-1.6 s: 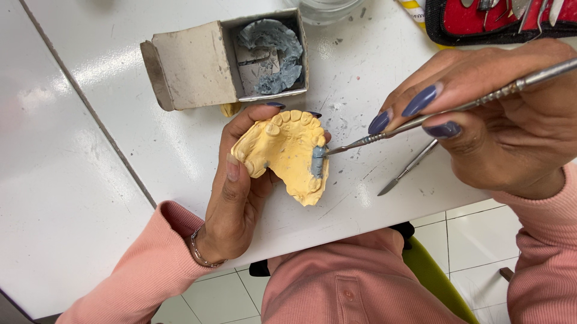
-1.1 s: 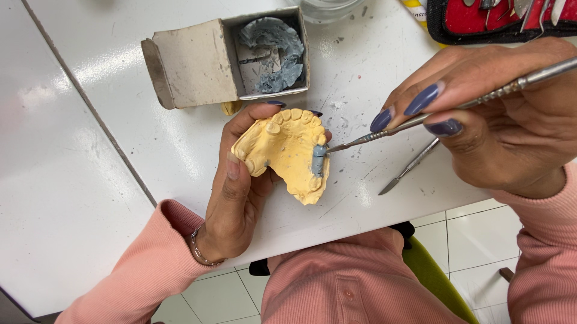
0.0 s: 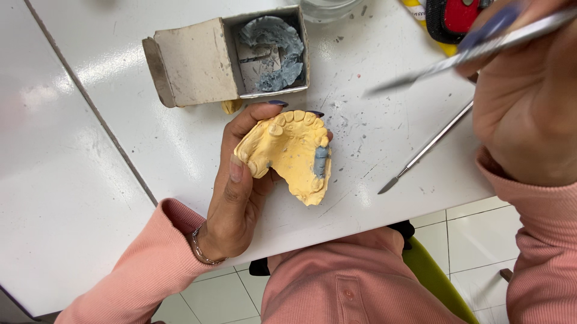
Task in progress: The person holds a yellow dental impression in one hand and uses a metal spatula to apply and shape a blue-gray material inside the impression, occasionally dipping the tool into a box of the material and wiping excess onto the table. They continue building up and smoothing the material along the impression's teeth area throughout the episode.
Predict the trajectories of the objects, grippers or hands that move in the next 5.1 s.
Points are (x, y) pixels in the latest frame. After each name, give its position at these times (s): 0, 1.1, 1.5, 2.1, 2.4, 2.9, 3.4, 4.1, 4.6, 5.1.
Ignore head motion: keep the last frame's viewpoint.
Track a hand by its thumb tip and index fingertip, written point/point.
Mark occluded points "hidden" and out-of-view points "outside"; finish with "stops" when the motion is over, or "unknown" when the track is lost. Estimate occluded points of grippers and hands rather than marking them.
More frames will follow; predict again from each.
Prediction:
yellow dental cast: (287, 153) (261, 155) (261, 149) (262, 146) (267, 145) (271, 147) (266, 152) (278, 161) (266, 158) (272, 160)
metal spatula with ridged handle: (505, 41) (366, 59) (363, 59) (367, 55) (365, 49) (366, 52) (383, 55) (382, 60) (385, 54) (377, 60)
left hand: (238, 160)/(274, 107) (205, 145)/(246, 124) (209, 149)/(243, 121) (216, 152)/(247, 118) (225, 152)/(252, 119) (231, 154)/(257, 124) (224, 169)/(246, 128) (241, 175)/(263, 143) (227, 177)/(249, 143) (233, 177)/(254, 145)
right hand: (521, 58)/(488, 49) (356, 84)/(354, 52) (351, 89)/(356, 64) (347, 82)/(360, 54) (341, 84)/(356, 61) (344, 83)/(356, 59) (356, 87)/(375, 62) (356, 91)/(379, 72) (367, 72)/(385, 47) (349, 86)/(369, 65)

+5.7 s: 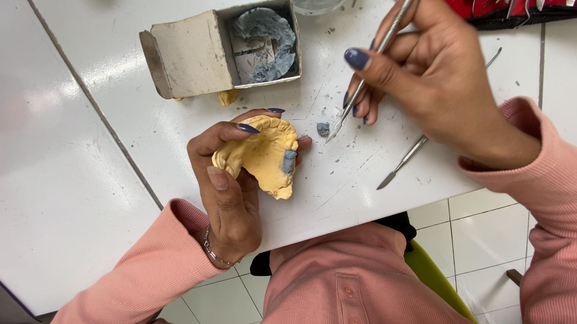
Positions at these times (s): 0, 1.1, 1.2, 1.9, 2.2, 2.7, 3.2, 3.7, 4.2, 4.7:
yellow dental cast: (260, 153) (272, 142) (273, 141) (280, 146) (282, 146) (282, 145) (275, 139) (278, 139) stops
metal spatula with ridged handle: (381, 47) hidden hidden hidden hidden hidden hidden (405, 49) (423, 60) (428, 67)
left hand: (219, 170)/(241, 137) (246, 172)/(248, 117) (250, 171)/(250, 116) (262, 180)/(255, 117) (264, 182)/(257, 115) (274, 188)/(258, 116) (247, 169)/(254, 100) (236, 159)/(257, 93) (240, 159)/(261, 96) (244, 159)/(261, 97)
right hand: (362, 58)/(378, 45) outside/(446, 1) outside/(440, 5) outside/(449, 3) outside outside outside (399, 60)/outside (399, 90)/outside (401, 100)/outside

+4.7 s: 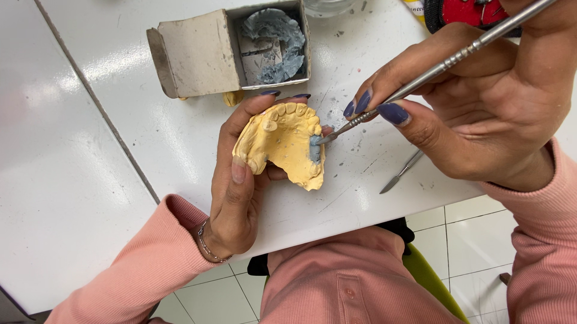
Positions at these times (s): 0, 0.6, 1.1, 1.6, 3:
metal spatula with ridged handle: (433, 73) (439, 71) (444, 75) (449, 81) (453, 83)
right hand: (404, 105)/outside (407, 103)/outside (405, 109)/outside (401, 112)/(474, 7) (400, 110)/(461, 27)

